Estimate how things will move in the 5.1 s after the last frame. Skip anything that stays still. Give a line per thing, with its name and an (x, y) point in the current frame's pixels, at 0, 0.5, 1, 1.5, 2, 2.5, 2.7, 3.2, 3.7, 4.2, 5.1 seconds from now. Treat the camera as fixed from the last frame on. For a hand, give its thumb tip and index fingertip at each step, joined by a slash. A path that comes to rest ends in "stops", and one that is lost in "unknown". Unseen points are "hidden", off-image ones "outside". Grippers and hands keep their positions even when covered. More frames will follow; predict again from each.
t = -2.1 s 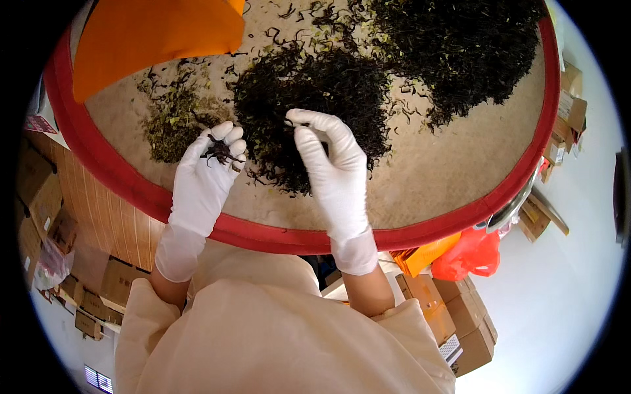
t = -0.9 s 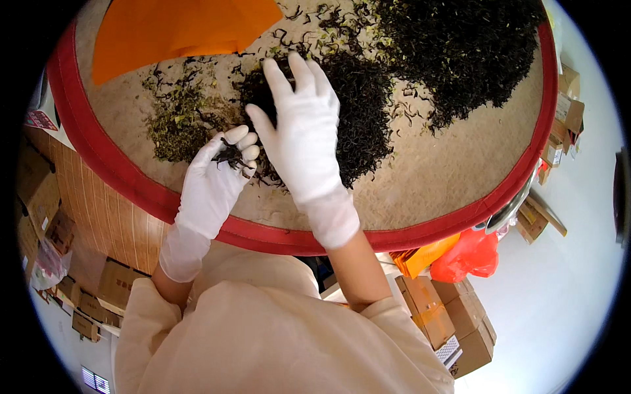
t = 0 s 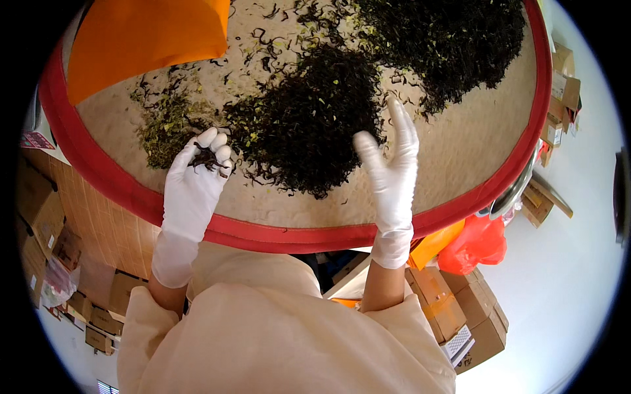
small bunch of dark tea stems: (206, 159) (204, 161) (206, 161) (209, 158) (218, 157) (225, 155) (230, 154) (256, 160) (228, 154) (216, 154) (219, 157)
heap of dark tea leaves: (309, 121) (319, 98) (321, 103) (329, 97) (329, 97) (329, 97) (329, 97) (329, 97) (328, 93) (323, 102) (323, 102)
left hand: (191, 145)/(209, 129) (188, 146)/(205, 133) (190, 146)/(207, 132) (194, 142)/(211, 130) (201, 141)/(223, 130) (209, 139)/(231, 126) (215, 138)/(236, 125) (240, 139)/(267, 137) (214, 138)/(233, 127) (199, 138)/(221, 127) (201, 140)/(221, 128)
right hand: (358, 137)/(392, 105) (309, 133)/(322, 72) (383, 111)/(402, 87) (369, 132)/(380, 118) (322, 108)/(332, 100) (352, 131)/(350, 123) (365, 137)/(357, 131) (304, 176)/(308, 156) (292, 175)/(311, 133) (360, 163)/(365, 150) (292, 132)/(310, 126)

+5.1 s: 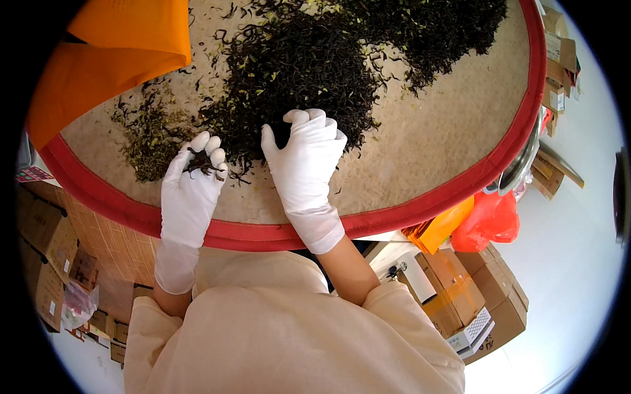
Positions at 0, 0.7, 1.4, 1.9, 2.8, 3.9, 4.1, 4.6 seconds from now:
small bunch of dark tea stems: (202, 163) (202, 161) (196, 161) (192, 161) (245, 182) (201, 168) (203, 165) (207, 163)
left hand: (183, 149)/(200, 134) (185, 148)/(201, 132) (179, 147)/(195, 133) (173, 150)/(192, 133) (232, 164)/(259, 161) (185, 154)/(201, 140) (186, 152)/(204, 138) (189, 150)/(208, 136)
right hand: (272, 127)/(289, 118) (330, 136)/(317, 123) (335, 147)/(331, 122) (354, 149)/(321, 136) (276, 208)/(266, 186) (354, 121)/(393, 100) (307, 133)/(342, 90) (315, 150)/(364, 98)

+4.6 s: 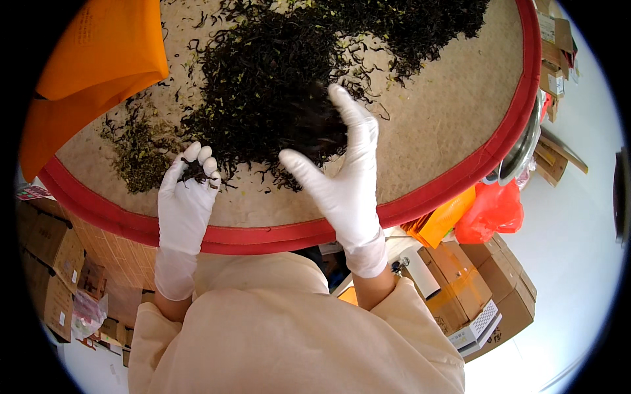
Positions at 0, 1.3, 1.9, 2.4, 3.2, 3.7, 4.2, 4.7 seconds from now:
small bunch of dark tea stems: (194, 171) (193, 170) (193, 172) (193, 172) (199, 168) (226, 177) (197, 166) (196, 169)
left hand: (175, 160)/(193, 145) (176, 157)/(192, 141) (177, 159)/(192, 142) (178, 159)/(193, 143) (182, 153)/(198, 138) (215, 159)/(239, 152) (182, 152)/(200, 139) (180, 157)/(197, 142)
right hand: (293, 151)/(337, 92) (357, 163)/(353, 155) (351, 168)/(347, 151) (328, 144)/(336, 135) (355, 146)/(329, 127) (261, 198)/(253, 175) (320, 152)/(333, 130) (338, 109)/(342, 92)

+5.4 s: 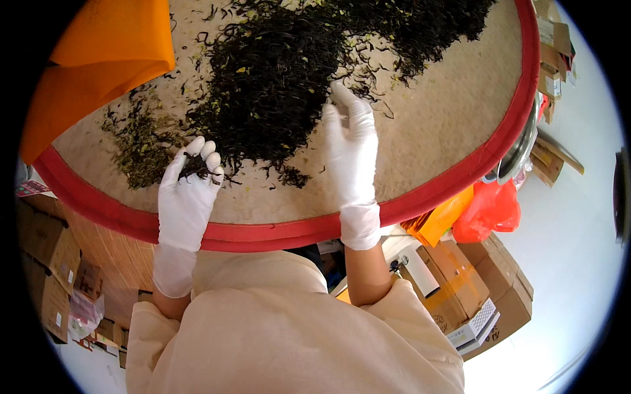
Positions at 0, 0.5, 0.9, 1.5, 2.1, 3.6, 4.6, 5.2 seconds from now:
small bunch of dark tea stems: (195, 166) (188, 165) (186, 162) (187, 163) (187, 165) (207, 158) (190, 158) (194, 154)
left hand: (180, 154)/(197, 137) (171, 154)/(187, 138) (169, 152)/(186, 135) (170, 152)/(186, 136) (170, 153)/(186, 137) (190, 143)/(211, 127) (177, 147)/(188, 127) (180, 143)/(190, 121)
right hand: (325, 111)/(332, 89) (277, 195)/(259, 174) (312, 112)/(313, 84) (277, 146)/(266, 131) (312, 98)/(302, 80) (268, 126)/(261, 92) (265, 83)/(264, 73) (309, 80)/(265, 73)

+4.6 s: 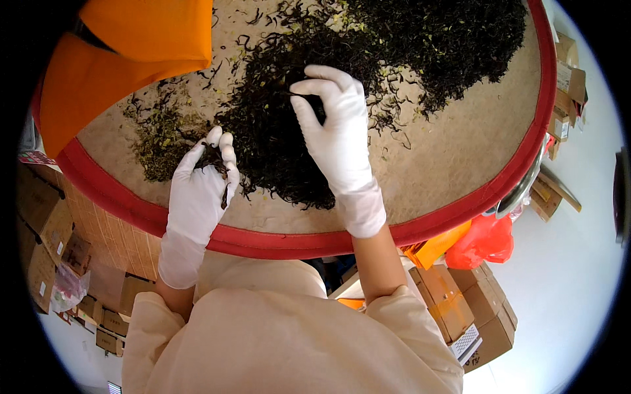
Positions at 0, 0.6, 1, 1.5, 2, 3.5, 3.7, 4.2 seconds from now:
small bunch of dark tea stems: (212, 159) (217, 156) (216, 155) (232, 166) (232, 158) (200, 159) stops
left hand: (199, 146)/(214, 128) (204, 142)/(217, 122) (203, 142)/(217, 123) (223, 149)/(251, 140) (217, 143)/(236, 129) (186, 147)/(201, 131) (187, 147)/(200, 130) (183, 151)/(194, 131)
right hand: (300, 100)/(302, 90) (350, 110)/(306, 93) (367, 111)/(340, 97) (267, 196)/(258, 154) (342, 150)/(359, 122) (321, 233)/(311, 214) (312, 216)/(349, 169) (328, 172)/(340, 132)

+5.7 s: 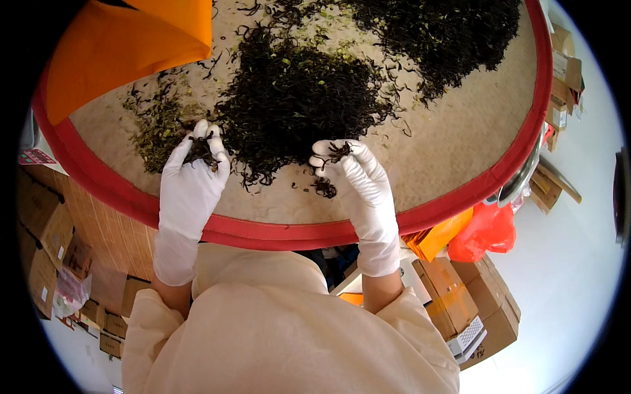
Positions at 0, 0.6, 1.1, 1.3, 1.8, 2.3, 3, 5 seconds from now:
small bunch of dark tea stems: (200, 151) (202, 149) (206, 151) (205, 153) (201, 155) (202, 155) (205, 153) (235, 151)
left hand: (188, 141)/(199, 120) (189, 140)/(201, 118) (191, 140)/(207, 122) (191, 142)/(203, 123) (189, 146)/(198, 125) (188, 142)/(204, 125) (193, 143)/(204, 121) (223, 132)/(239, 97)
right hand: (342, 160)/(334, 145) (356, 148)/(313, 132) (308, 127)/(349, 72) (244, 104)/(261, 31) (368, 124)/(369, 109) (385, 144)/(385, 121) (288, 197)/(288, 191) (334, 129)/(347, 124)

